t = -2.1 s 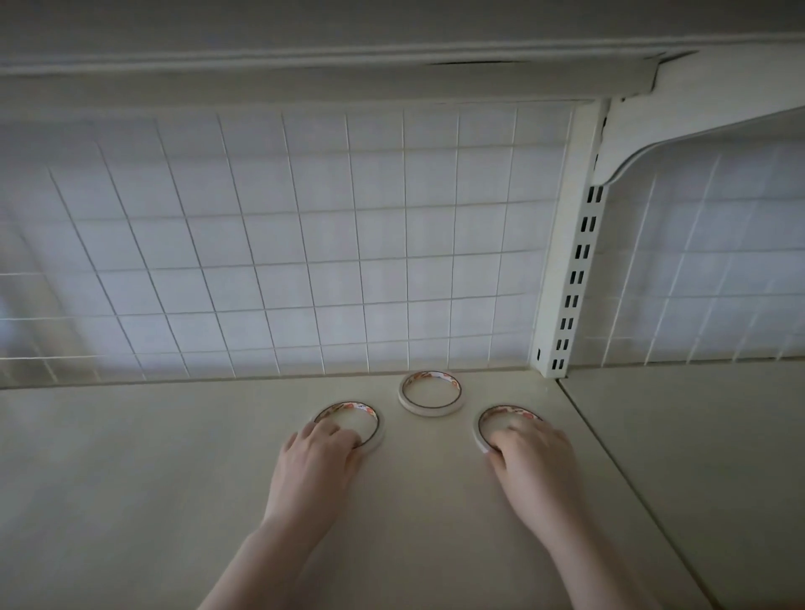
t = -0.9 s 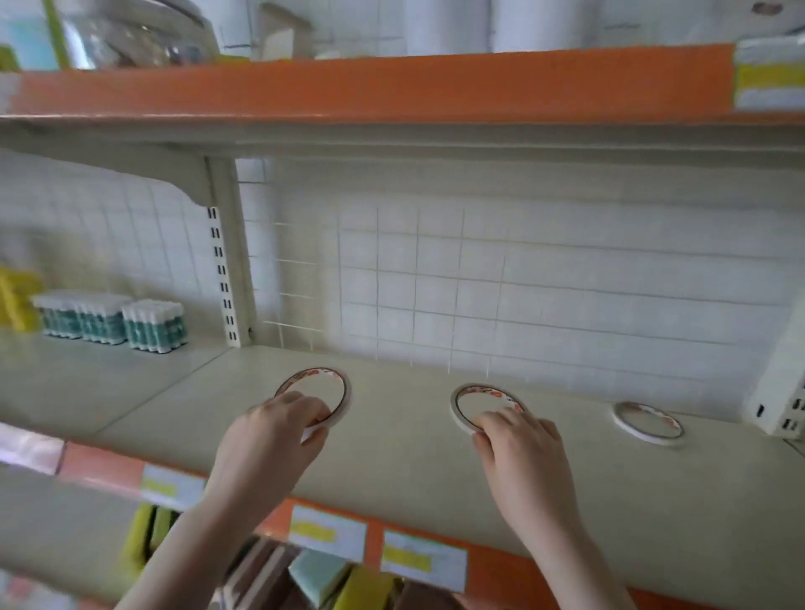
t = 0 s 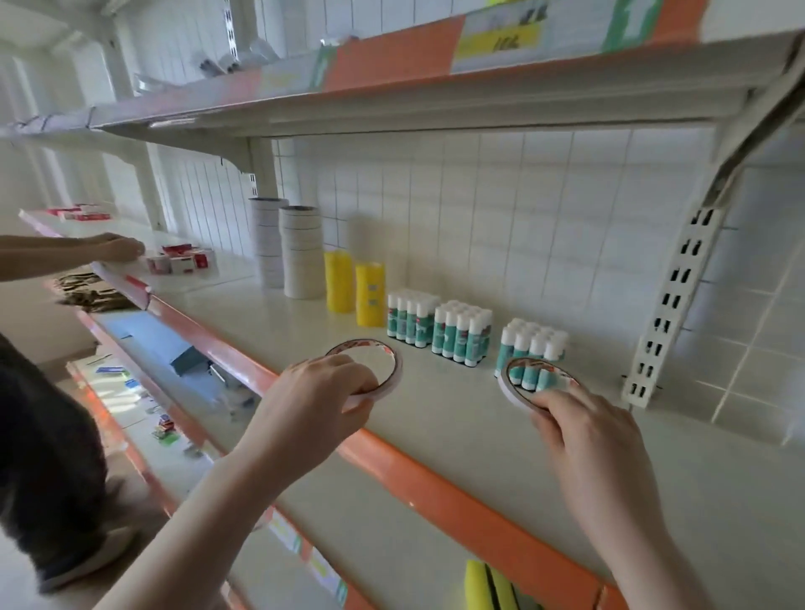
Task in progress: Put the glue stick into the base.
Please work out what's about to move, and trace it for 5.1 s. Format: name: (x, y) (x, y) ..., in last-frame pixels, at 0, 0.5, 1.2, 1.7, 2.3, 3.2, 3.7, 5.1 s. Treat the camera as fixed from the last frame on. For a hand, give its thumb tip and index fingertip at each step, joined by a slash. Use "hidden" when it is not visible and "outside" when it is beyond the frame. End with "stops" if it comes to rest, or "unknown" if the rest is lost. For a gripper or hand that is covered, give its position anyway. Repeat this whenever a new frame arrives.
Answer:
thin white tape roll: (362, 369) (237, 277) (191, 220) (215, 201) (225, 196) (225, 196) (233, 185) (253, 194)
thin white tape roll: (540, 386) (368, 288) (294, 222) (301, 197) (298, 207) stops
left hand: (365, 405)/(367, 404) (244, 300)/(247, 297) (198, 235)/(200, 237) (220, 218)/(221, 218) (229, 211)/(231, 211) (230, 209)/(231, 211) (238, 196)/(244, 197) (259, 200)/(266, 197)
right hand: (541, 428)/(539, 421) (362, 308)/(358, 307) (284, 227)/(286, 229) (294, 198)/(297, 202) (292, 209)/(291, 208) (289, 209)/(283, 205) (287, 199)/(298, 200) (294, 283)/(300, 292)

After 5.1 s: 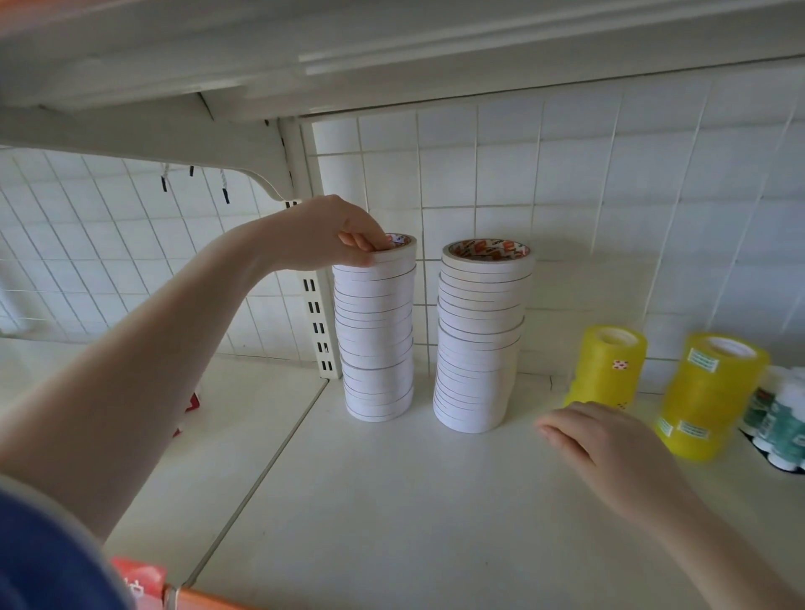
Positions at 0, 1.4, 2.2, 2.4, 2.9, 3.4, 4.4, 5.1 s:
left hand: (374, 258)/(396, 248) (425, 436)/(409, 390) outside unknown
right hand: (549, 425)/(546, 433) (708, 493)/(719, 466) unknown

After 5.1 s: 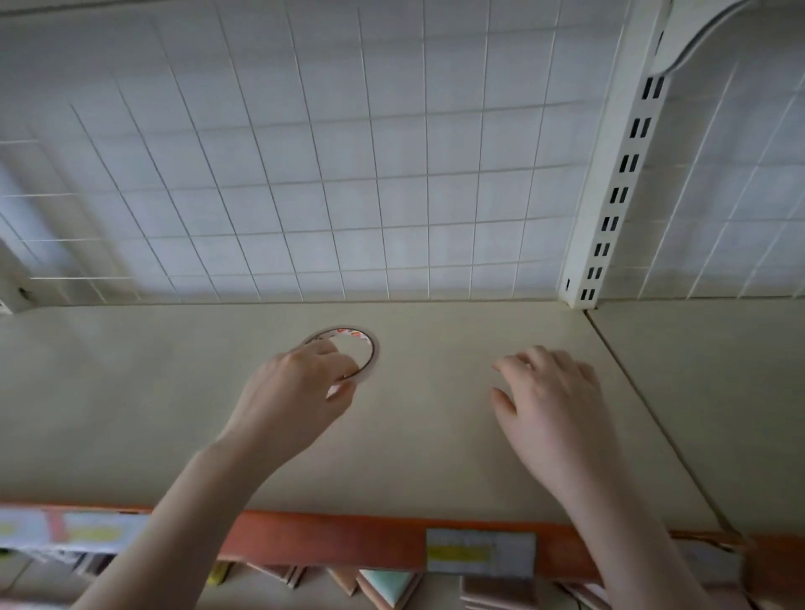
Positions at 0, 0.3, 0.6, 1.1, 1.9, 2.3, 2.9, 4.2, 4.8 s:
thin white tape roll: (340, 355) (156, 375) outside outside outside outside outside outside outside
left hand: (352, 378)/(353, 383) (158, 407)/(164, 411) outside outside outside outside outside outside outside
right hand: (503, 410)/(510, 395) (347, 412)/(347, 396) (82, 462)/(69, 446) outside outside outside outside outside outside

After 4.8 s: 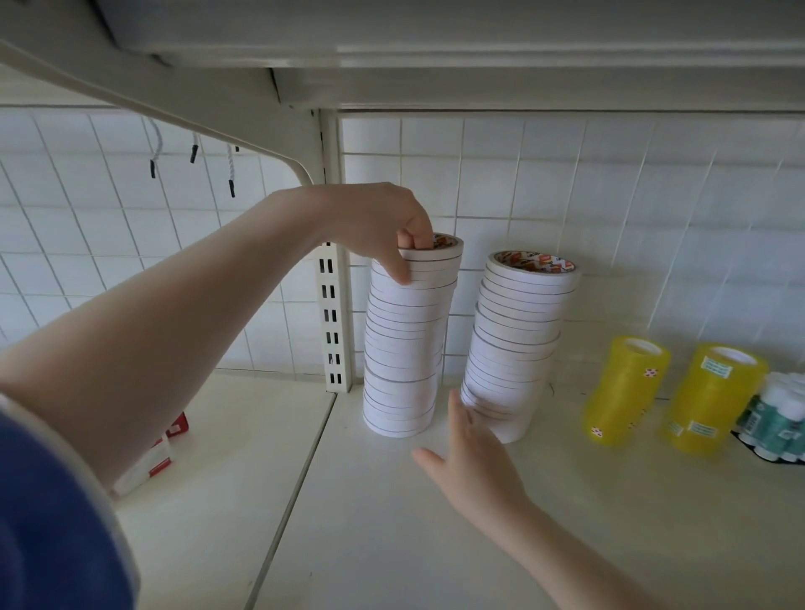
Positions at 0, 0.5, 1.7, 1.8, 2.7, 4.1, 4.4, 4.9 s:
left hand: (413, 279)/(428, 266) (412, 278)/(425, 261) (456, 264)/(462, 238) (472, 260)/(481, 226) (513, 302)/(523, 286) (513, 301)/(517, 284) (520, 299)/(519, 282) (521, 296)/(531, 276)
right hand: (415, 431)/(450, 372) (366, 379)/(433, 348) (446, 449)/(462, 435) (473, 454)/(484, 440) (471, 407)/(525, 360) (480, 330)/(555, 309) (473, 321)/(575, 303) (480, 325)/(567, 303)

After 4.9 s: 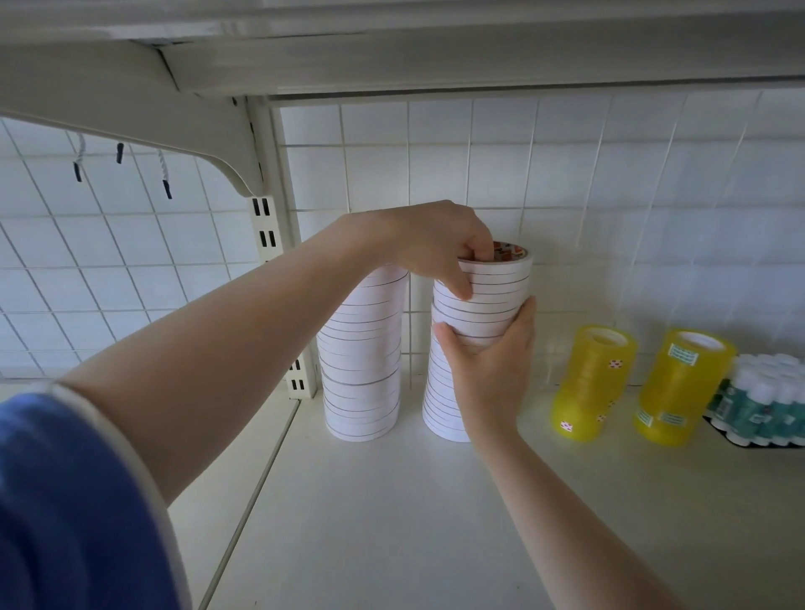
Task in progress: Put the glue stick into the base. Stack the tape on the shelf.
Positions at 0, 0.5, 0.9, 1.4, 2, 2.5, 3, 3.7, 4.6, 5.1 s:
left hand: (474, 291)/(486, 269) (496, 299)/(461, 211) (523, 341)/(422, 291) (526, 328)/(424, 293) (538, 321)/(443, 292) (517, 321)/(459, 288) (516, 331)/(460, 285) (523, 348)/(439, 291) (522, 303)/(425, 236) (512, 302)/(443, 237)
right hand: (437, 323)/(529, 295) (442, 404)/(496, 350) (449, 414)/(495, 391) (469, 411)/(494, 406) (451, 408)/(494, 388) (451, 408)/(489, 382) (451, 409)/(483, 365) (454, 410)/(479, 369) stops

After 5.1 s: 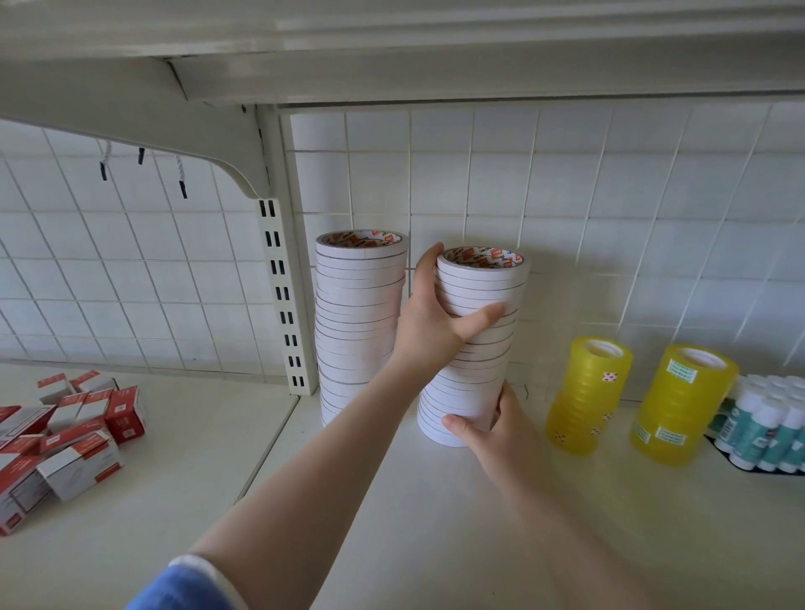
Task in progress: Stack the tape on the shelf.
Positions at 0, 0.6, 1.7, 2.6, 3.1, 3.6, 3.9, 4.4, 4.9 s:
left hand: (504, 310)/(442, 243) (513, 331)/(434, 241) (510, 349)/(434, 259) (495, 369)/(424, 301) (487, 422)/(429, 359) (538, 467)/(477, 428) (564, 475)/(508, 432) (606, 449)/(535, 391) (616, 410)/(560, 376)
right hand: (445, 417)/(478, 379) (445, 417)/(478, 377) (447, 414)/(478, 386) (478, 432)/(496, 420) (624, 502)/(620, 481) (722, 460)/(713, 441) (711, 399)/(703, 376) (649, 354)/(612, 343) (622, 362)/(609, 352)

